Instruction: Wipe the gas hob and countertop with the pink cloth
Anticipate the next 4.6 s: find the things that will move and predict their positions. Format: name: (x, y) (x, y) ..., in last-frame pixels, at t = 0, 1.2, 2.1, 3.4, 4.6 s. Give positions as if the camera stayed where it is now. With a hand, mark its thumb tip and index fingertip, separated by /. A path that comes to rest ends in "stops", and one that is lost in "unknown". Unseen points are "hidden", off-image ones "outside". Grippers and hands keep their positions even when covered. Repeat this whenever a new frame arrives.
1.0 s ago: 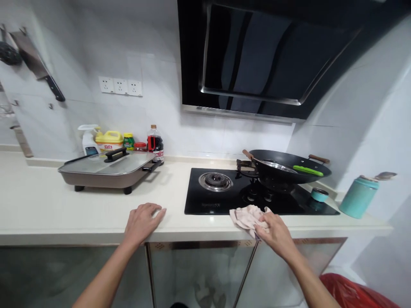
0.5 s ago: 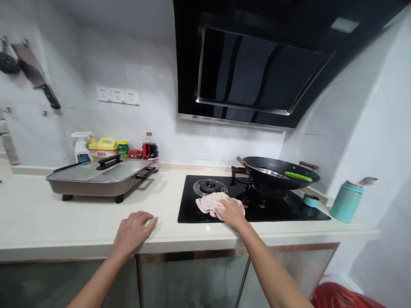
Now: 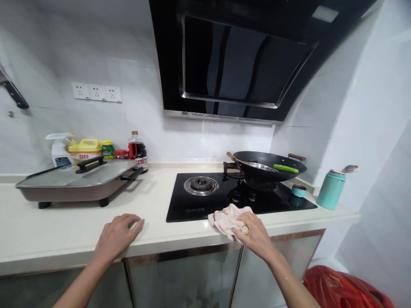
pink cloth: (229, 221) (200, 229) (284, 218) (218, 233) (185, 241)
left hand: (142, 221)/(141, 223) (201, 250)/(204, 218) (300, 242)/(293, 216) (217, 244)/(220, 230) (194, 255)/(198, 230)
right hand: (235, 228)/(237, 224) (209, 248)/(212, 225) (305, 233)/(297, 214) (226, 239)/(225, 226) (247, 242)/(247, 222)

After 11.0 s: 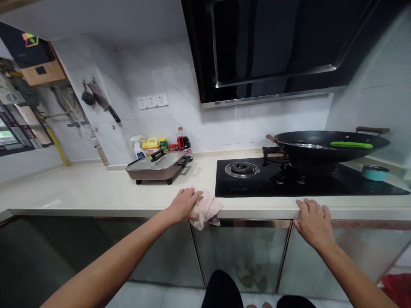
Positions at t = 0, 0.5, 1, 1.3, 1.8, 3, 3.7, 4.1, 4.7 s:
pink cloth: (206, 210) (204, 210) (197, 211) (193, 209) (186, 232) (207, 207) (235, 205) (312, 207) (250, 210)
left hand: (195, 219)/(200, 197) (193, 214)/(191, 199) (177, 209)/(175, 196) (174, 202)/(179, 189) (173, 218)/(184, 198) (199, 225)/(204, 199) (230, 214)/(232, 203) (309, 210)/(304, 210) (244, 211)/(247, 207)
right hand: (298, 217)/(298, 203) (299, 218)/(298, 203) (297, 216)/(294, 204) (243, 209)/(236, 203) (193, 211)/(196, 209) (258, 220)/(254, 222) (308, 277)/(302, 275) unknown

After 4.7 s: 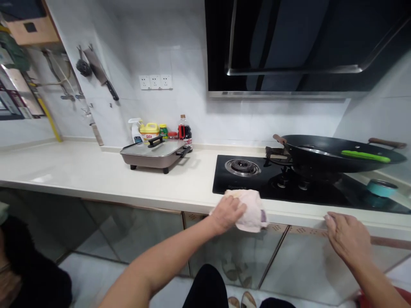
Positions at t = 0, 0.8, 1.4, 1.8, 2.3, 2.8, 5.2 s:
pink cloth: (247, 210) (203, 201) (305, 215) (254, 212) (169, 199) (224, 204) (401, 222)
left hand: (240, 210)/(244, 206) (193, 208)/(200, 199) (301, 216)/(301, 212) (245, 214)/(250, 208) (159, 206)/(165, 196) (216, 205)/(220, 200) (218, 201)/(221, 191)
right hand: (325, 219)/(327, 215) (325, 215)/(326, 212) (327, 219)/(327, 215) (328, 221)/(326, 215) (325, 218)/(325, 216) (326, 216)/(325, 212) (386, 207)/(410, 226)

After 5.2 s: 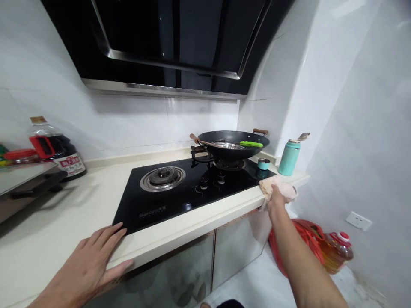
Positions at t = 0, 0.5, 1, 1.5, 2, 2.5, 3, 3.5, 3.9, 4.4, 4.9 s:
pink cloth: (277, 189) (218, 220) (269, 192) (255, 187) (238, 188) (198, 202) (186, 191) (202, 175) (210, 178) (207, 178) (208, 172)
left hand: (123, 257)/(130, 233) (129, 255)/(127, 232) (128, 259)/(127, 234) (126, 264)/(126, 235) (129, 262)/(127, 235) (132, 262)/(127, 235) (129, 265)/(126, 237) (132, 269)/(126, 239) (130, 265)/(125, 239) (131, 266)/(127, 238) (128, 268)/(127, 237)
right hand: (269, 182)/(281, 189) (217, 218)/(221, 213) (264, 183)/(273, 177) (246, 180)/(248, 173) (228, 183)/(229, 181) (186, 205)/(188, 199) (177, 183)/(177, 182) (197, 170)/(200, 170) (206, 175)/(206, 171) (210, 184)/(201, 175) (216, 174)/(208, 173)

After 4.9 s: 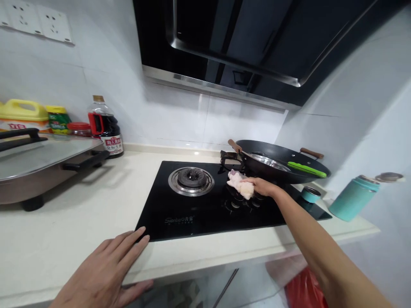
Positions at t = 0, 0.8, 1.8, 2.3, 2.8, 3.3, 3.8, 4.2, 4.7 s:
pink cloth: (241, 184) hidden (212, 202) (194, 208) (172, 215) (202, 239) (280, 237) (167, 264) (131, 272)
left hand: (148, 277)/(153, 240) (150, 272)/(151, 239) (152, 271)/(150, 239) (153, 282)/(153, 241) (135, 249)/(136, 220) (122, 230)/(131, 227) (133, 229)/(135, 225) (111, 224)/(122, 219) (69, 227)/(73, 228)

